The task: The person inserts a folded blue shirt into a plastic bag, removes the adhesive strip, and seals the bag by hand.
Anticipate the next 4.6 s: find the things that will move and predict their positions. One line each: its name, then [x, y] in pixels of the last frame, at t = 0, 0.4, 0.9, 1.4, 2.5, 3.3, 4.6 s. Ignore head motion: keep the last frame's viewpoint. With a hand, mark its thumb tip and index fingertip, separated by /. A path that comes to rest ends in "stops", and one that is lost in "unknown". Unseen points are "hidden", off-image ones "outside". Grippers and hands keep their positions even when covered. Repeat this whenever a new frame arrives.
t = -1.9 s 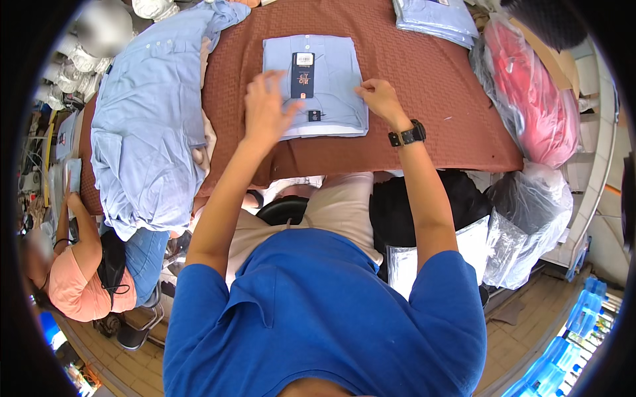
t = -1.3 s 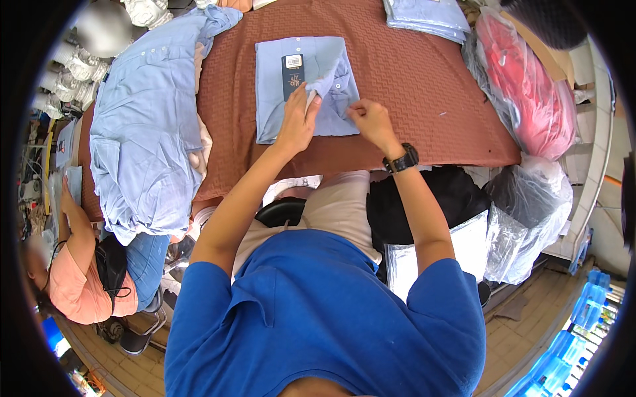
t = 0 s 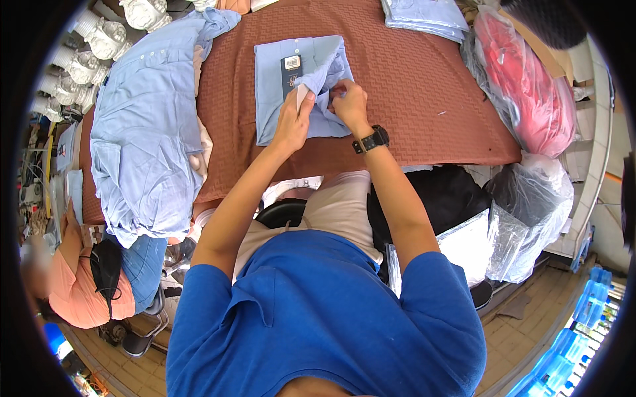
left hand: [310, 92]/[310, 89] [311, 92]/[310, 90] [331, 104]/[328, 84] [332, 110]/[330, 84] [327, 101]/[325, 81] [266, 111]/[256, 116] [306, 73]/[296, 51]
right hand: [330, 91]/[334, 86] [328, 97]/[334, 95] [340, 92]/[340, 87] [356, 99]/[354, 100] [346, 93]/[357, 83] [350, 96]/[356, 93] [311, 73]/[317, 52]

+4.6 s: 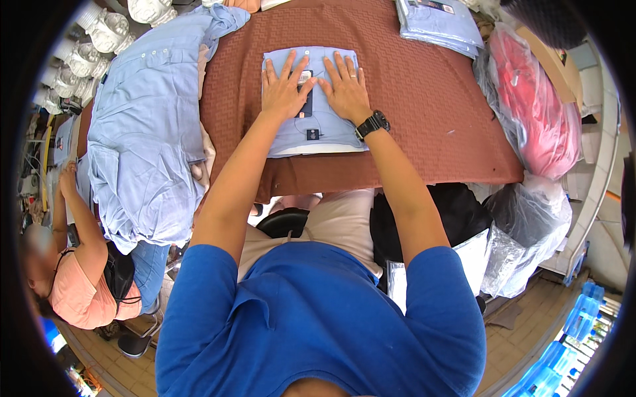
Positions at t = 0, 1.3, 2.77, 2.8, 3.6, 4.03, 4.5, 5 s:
left hand: [316, 81]/[306, 56] [284, 151]/[276, 141] [321, 154]/[331, 129] [322, 158]/[334, 133] [317, 98]/[317, 74] [317, 103]/[316, 82] [319, 102]/[316, 79] [314, 99]/[315, 76]
right hand: [321, 81]/[328, 59] [347, 148]/[343, 139] [349, 160]/[347, 147] [348, 161]/[346, 148] [320, 119]/[320, 95] [313, 68]/[310, 47] [314, 71]/[318, 47] [509, 248]/[534, 252]

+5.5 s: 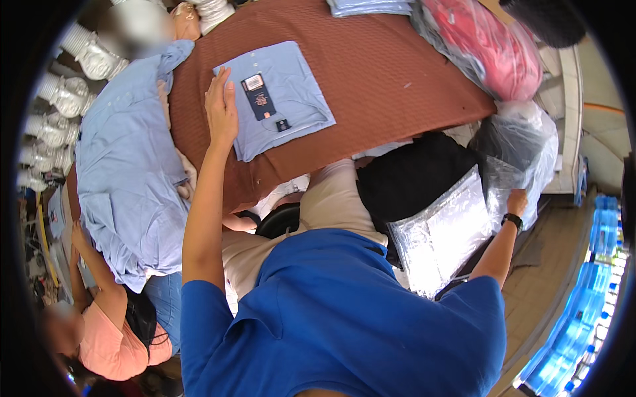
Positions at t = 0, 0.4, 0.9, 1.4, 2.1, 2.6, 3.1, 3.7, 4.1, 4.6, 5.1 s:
clear plastic bag: [502, 191] [373, 61] [255, 116] [258, 105] [221, 73] [228, 93] [235, 80] [238, 122] [206, 48] [232, 39] [223, 45]
left hand: [232, 83]/[228, 68] [269, 89]/[298, 79] [217, 115]/[234, 107] [221, 104]/[235, 87] [183, 80]/[200, 75] [206, 87]/[171, 75] [173, 85]/[163, 87] [276, 60]/[297, 52] outside [234, 87]/[229, 81] [196, 57]/[193, 55]
right hand: [513, 186]/[516, 189] [365, 105]/[356, 86] [273, 117]/[269, 90] [254, 84]/[249, 69] [272, 81]/[267, 79] [288, 104]/[284, 101] [328, 83]/[327, 80] [306, 82]/[312, 77] outside [296, 50]/[304, 46] [274, 63]/[292, 44]

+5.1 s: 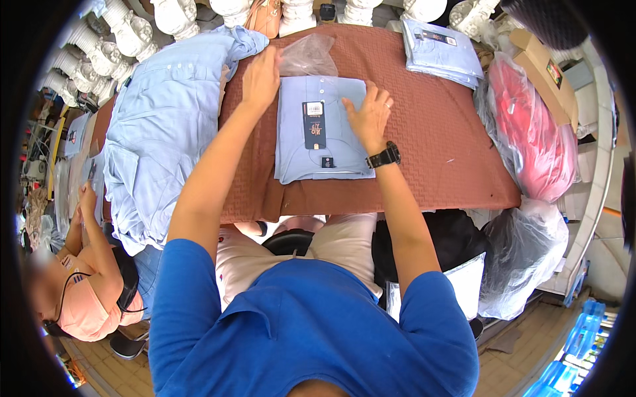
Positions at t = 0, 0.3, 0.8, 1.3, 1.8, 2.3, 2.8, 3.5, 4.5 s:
clear plastic bag: [306, 57] [323, 54] [313, 10] [301, 60] [300, 55] [296, 53] [312, 61] [333, 62] [327, 50]
left hand: [278, 59]/[277, 56] [299, 48]/[299, 38] [289, 41]/[318, 32] [296, 105]/[296, 103] [273, 78]/[285, 70] [251, 60]/[277, 50] [268, 65]/[299, 54] [287, 64]/[312, 55] [300, 72]/[324, 53]
right hand: [347, 97]/[370, 86] [300, 80]/[313, 58] [315, 7]/outside [355, 88]/[366, 65] [334, 60]/[335, 53] [339, 41]/[344, 40] [340, 43]/[345, 38] [323, 87]/[315, 77] [359, 92]/[381, 94]

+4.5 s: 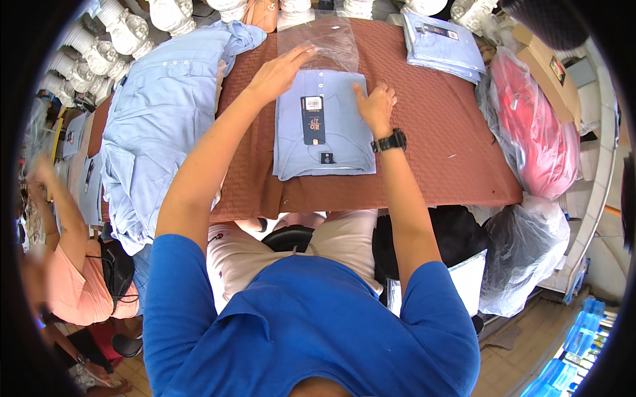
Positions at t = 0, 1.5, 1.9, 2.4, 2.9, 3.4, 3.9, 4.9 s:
clear plastic bag: [319, 45] [322, 44] [319, 47] [324, 52] [322, 52] [325, 53] [321, 54] [326, 65]
left hand: [293, 67]/[316, 48] [278, 56]/[307, 36] [298, 79]/[328, 58] [333, 92]/[352, 80] [341, 88]/[352, 79] [351, 90]/[375, 75] [343, 96]/[371, 85] [328, 111]/[334, 98]
right hand: [354, 86]/[377, 88] [362, 96]/[359, 87] [360, 94]/[359, 84] [361, 84]/[354, 79] [359, 83]/[354, 75] [358, 80]/[351, 71] [356, 89]/[351, 82] [362, 110]/[372, 102]

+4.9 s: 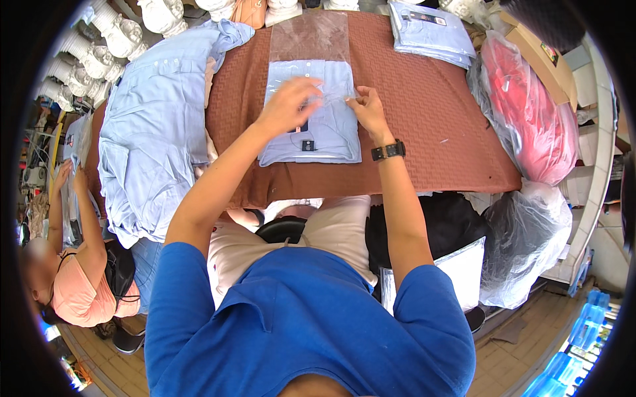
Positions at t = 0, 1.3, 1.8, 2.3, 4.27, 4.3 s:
clear plastic bag: [309, 55] [303, 57] [296, 54] [295, 56] [299, 60] [303, 58]
left hand: [313, 99]/[318, 86] [284, 139]/[291, 136] [293, 141]/[295, 137] [289, 119]/[291, 96] unknown
right hand: [348, 98]/[359, 90] [332, 151]/[324, 164] [318, 130]/[323, 121] [317, 136]/[327, 126] [323, 121]/[310, 93] [329, 114]/[314, 87]

